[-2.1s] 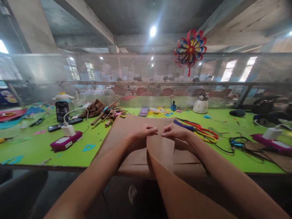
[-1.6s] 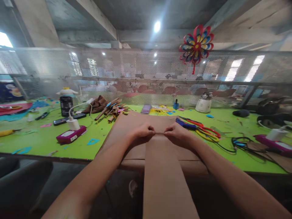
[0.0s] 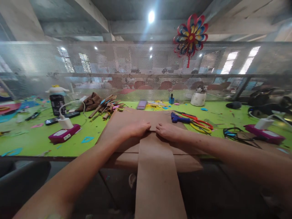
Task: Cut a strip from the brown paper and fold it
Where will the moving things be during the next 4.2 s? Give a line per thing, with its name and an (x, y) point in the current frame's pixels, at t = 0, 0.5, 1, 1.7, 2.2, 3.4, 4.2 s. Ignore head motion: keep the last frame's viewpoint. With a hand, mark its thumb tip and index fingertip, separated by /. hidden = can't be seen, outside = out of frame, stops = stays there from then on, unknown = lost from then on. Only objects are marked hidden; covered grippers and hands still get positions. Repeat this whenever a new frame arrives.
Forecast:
long brown paper strip: (157, 174) (157, 174) (157, 170) (157, 161) (159, 159) (161, 156) (166, 155)
left hand: (149, 132)/(148, 133) (147, 133)/(146, 133) (150, 122)/(150, 126) (154, 123)/(150, 127) (154, 123)/(151, 126) (154, 122)/(149, 126) (154, 126)/(147, 130)
right hand: (158, 135)/(158, 134) (160, 134)/(160, 134) (161, 133)/(161, 134) (158, 122)/(156, 123) (156, 122)/(160, 124) (160, 119)/(164, 123) (158, 122)/(165, 126)

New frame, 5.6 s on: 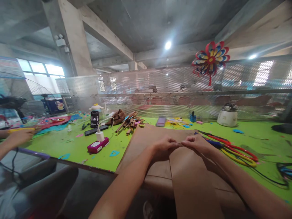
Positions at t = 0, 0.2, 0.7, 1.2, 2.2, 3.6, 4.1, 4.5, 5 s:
long brown paper strip: (191, 181) (190, 181) (191, 183) (193, 183) (195, 178) (203, 155) (189, 170) (178, 182) (179, 182)
left hand: (181, 146)/(175, 150) (181, 147)/(174, 150) (178, 145)/(172, 148) (175, 143)/(170, 147) (175, 139)/(173, 141) (173, 147)/(173, 148) unknown
right hand: (181, 142)/(188, 147) (183, 144)/(188, 149) (184, 142)/(190, 146) (187, 139)/(191, 143) (191, 140)/(183, 132) unknown

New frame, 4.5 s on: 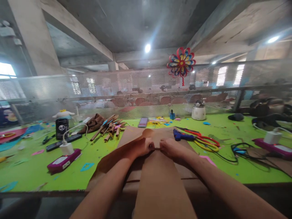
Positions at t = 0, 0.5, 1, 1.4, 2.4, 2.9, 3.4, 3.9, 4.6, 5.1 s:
long brown paper strip: (160, 184) (161, 183) (158, 181) (168, 186) (163, 165) (169, 185) (160, 187) (162, 188) stops
left hand: (153, 149)/(153, 150) (147, 149)/(150, 150) (150, 149)/(150, 150) (151, 149)/(150, 150) (155, 138)/(155, 143) (156, 144)/(151, 149) (157, 145)/(156, 148) (158, 146)/(156, 148) (157, 145)/(155, 147) (157, 146)/(152, 149)
right hand: (163, 150)/(163, 151) (165, 150)/(164, 150) (163, 150)/(163, 149) (164, 150)/(164, 150) (162, 145)/(159, 143) (162, 144)/(161, 145) (160, 143)/(163, 150) (160, 145)/(167, 150) (159, 144)/(163, 149) (159, 146)/(164, 152)

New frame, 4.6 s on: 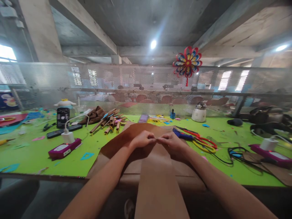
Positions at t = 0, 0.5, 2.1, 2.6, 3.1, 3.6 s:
long brown paper strip: (158, 181) (160, 182) (156, 161) (154, 163) (153, 160) (153, 155)
left hand: (157, 141)/(154, 143) (156, 142)/(151, 145) (156, 142)/(155, 143) (157, 143)/(153, 145) (156, 147)/(154, 148) (153, 146)/(151, 148)

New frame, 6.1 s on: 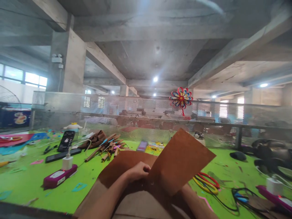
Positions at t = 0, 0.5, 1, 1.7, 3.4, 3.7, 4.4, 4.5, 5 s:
long brown paper strip: (179, 162) (166, 198) (175, 208) (161, 216) hidden hidden (182, 217) outside outside
left hand: (154, 179)/(154, 179) (153, 177)/(152, 177) (151, 183)/(153, 182) (151, 185)/(152, 183) unknown

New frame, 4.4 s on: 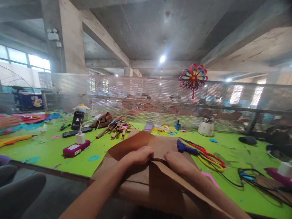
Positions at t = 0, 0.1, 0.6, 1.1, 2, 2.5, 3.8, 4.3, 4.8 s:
long brown paper strip: (185, 186) (177, 190) (178, 186) (161, 190) (162, 190) (162, 192) (164, 191) (163, 190) (162, 190)
left hand: (149, 160)/(151, 161) (148, 160)/(151, 161) (160, 150)/(152, 156) (160, 156)/(159, 158) (159, 158)/(157, 159) (159, 159)/(155, 160) (160, 158)/(159, 160) (159, 156)/(157, 160) (156, 156)/(150, 159)
right hand: (168, 161)/(165, 163) (169, 162)/(167, 163) (166, 155)/(164, 155) (163, 157)/(159, 156) (163, 155)/(168, 160) (163, 157)/(165, 163) (160, 158)/(163, 163) unknown

